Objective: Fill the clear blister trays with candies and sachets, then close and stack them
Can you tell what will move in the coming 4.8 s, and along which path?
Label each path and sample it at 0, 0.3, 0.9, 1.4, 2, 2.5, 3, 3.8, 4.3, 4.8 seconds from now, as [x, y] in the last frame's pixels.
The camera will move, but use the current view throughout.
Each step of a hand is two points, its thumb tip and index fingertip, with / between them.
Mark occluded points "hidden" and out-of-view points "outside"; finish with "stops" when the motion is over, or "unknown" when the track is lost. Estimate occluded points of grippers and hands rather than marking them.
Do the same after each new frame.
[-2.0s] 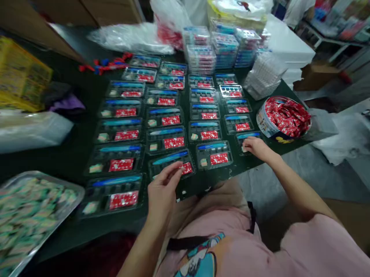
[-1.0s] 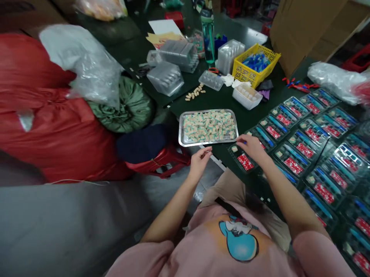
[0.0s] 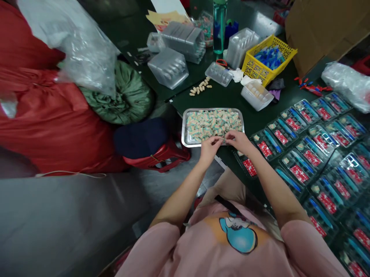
small bunch of beige-green sachets: [223, 139] [215, 140] [215, 139] [216, 140] [225, 139] [223, 137] [214, 139] [218, 140] [223, 141] [233, 142]
left hand: [223, 141]/[223, 140] [219, 140]/[216, 139] [217, 139]/[215, 138] [218, 140]/[215, 139] [224, 140]/[222, 139] [223, 138]/[221, 136] [216, 138]/[212, 134] [220, 141]/[217, 137] [223, 142]/[219, 139] [234, 145]/[227, 140]
right hand: [226, 141]/[225, 140] [230, 140]/[229, 138] [227, 140]/[226, 140] [227, 141]/[226, 140] [225, 140]/[225, 138] [224, 137]/[221, 136] [227, 139]/[226, 137] [229, 138]/[228, 138] [226, 141]/[224, 140] [234, 145]/[234, 144]

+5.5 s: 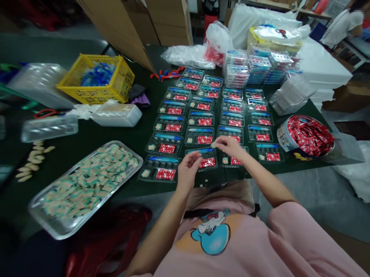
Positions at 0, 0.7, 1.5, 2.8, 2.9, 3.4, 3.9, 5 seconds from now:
small bunch of beige-green sachets: [214, 145] [222, 119] [218, 122] hidden hidden hidden hidden hidden
small bunch of beige-green sachets: hidden hidden hidden [127, 161] [117, 170] [104, 193] [108, 193] [109, 194]
left hand: [202, 159]/[198, 153] [185, 161]/[185, 158] [178, 165]/[179, 162] [105, 198]/[107, 193] [101, 195]/[102, 189] [101, 200]/[106, 192] [108, 197]/[109, 191] [108, 195]/[105, 196]
right hand: [215, 145]/[214, 145] [226, 121]/[224, 122] [227, 122]/[227, 125] [127, 162]/[125, 162] [115, 172]/[118, 167] [105, 192]/[108, 188] [112, 194]/[110, 193] [107, 188]/[109, 187]

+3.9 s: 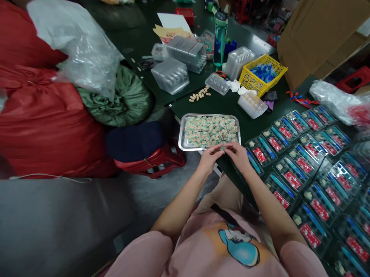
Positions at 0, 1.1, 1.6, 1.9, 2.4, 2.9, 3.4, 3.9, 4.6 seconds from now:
left hand: [225, 152]/[222, 146] [220, 147]/[217, 145] [217, 146]/[213, 145] [218, 147]/[214, 145] [217, 147]/[215, 144] [219, 148]/[215, 145] [218, 149]/[215, 145] [219, 150]/[217, 145] [229, 150]/[226, 144]
right hand: [224, 150]/[222, 148] [223, 143]/[223, 143] [237, 138]/[235, 137] [234, 140]/[235, 140] [235, 140]/[234, 140] [223, 142]/[222, 143] [222, 146]/[219, 147] [221, 148]/[219, 148] [230, 149]/[232, 147]

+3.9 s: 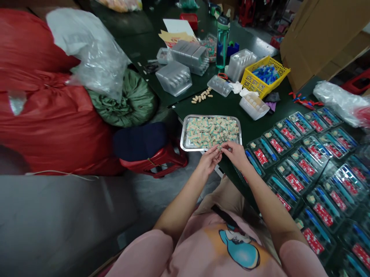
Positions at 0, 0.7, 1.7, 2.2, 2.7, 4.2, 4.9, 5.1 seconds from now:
small bunch of beige-green sachets: [220, 148] [230, 147] [352, 230] [349, 228] [350, 226] hidden hidden hidden
left hand: [220, 150]/[218, 146] [230, 150]/[226, 145] [292, 186]/[285, 173] [287, 182]/[280, 170] [283, 181]/[276, 171] [224, 147]/[223, 142] [221, 144]/[218, 142] [221, 144]/[218, 143]
right hand: [222, 149]/[220, 149] [231, 150]/[233, 147] [354, 233]/[348, 227] [353, 231]/[347, 226] [353, 229]/[345, 226] [232, 143]/[233, 142] [229, 140]/[227, 136] [232, 138]/[229, 137]

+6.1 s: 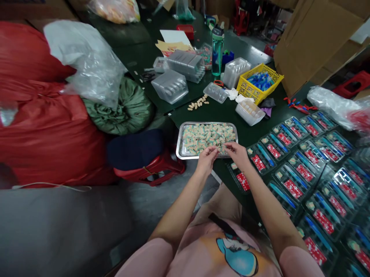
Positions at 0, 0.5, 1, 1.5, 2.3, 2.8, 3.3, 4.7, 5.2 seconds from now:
small bunch of beige-green sachets: [220, 148] [220, 150] [218, 151] [219, 151] [219, 151] [216, 151] [220, 151] hidden [367, 222]
left hand: [219, 149]/[215, 149] [221, 151]/[218, 148] [220, 153]/[217, 150] [219, 152]/[216, 148] [218, 154]/[215, 149] [217, 154]/[215, 150] [219, 153]/[216, 148] [280, 179]/[275, 170] [276, 177]/[272, 167]

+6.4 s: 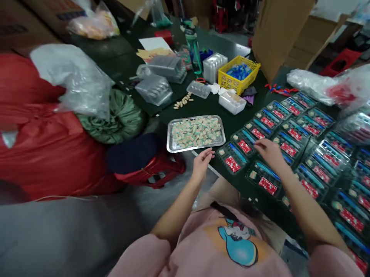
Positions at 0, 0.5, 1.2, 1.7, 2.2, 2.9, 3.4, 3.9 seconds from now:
small bunch of beige-green sachets: hidden [213, 127] [206, 139] [199, 140] [198, 144] [201, 144] [205, 143] [225, 138]
left hand: [214, 154]/[212, 149] [195, 150]/[195, 146] [204, 140]/[204, 136] [201, 143]/[202, 140] [200, 145]/[200, 142] [202, 146]/[202, 143] [203, 144]/[203, 141] [232, 141]/[231, 138]
right hand: [256, 145]/[255, 145] [214, 130]/[210, 127] [207, 139]/[206, 138] [218, 139]/[214, 137] [220, 141]/[218, 141] [216, 143]/[215, 142] [206, 143]/[204, 143] [228, 141]/[227, 141]

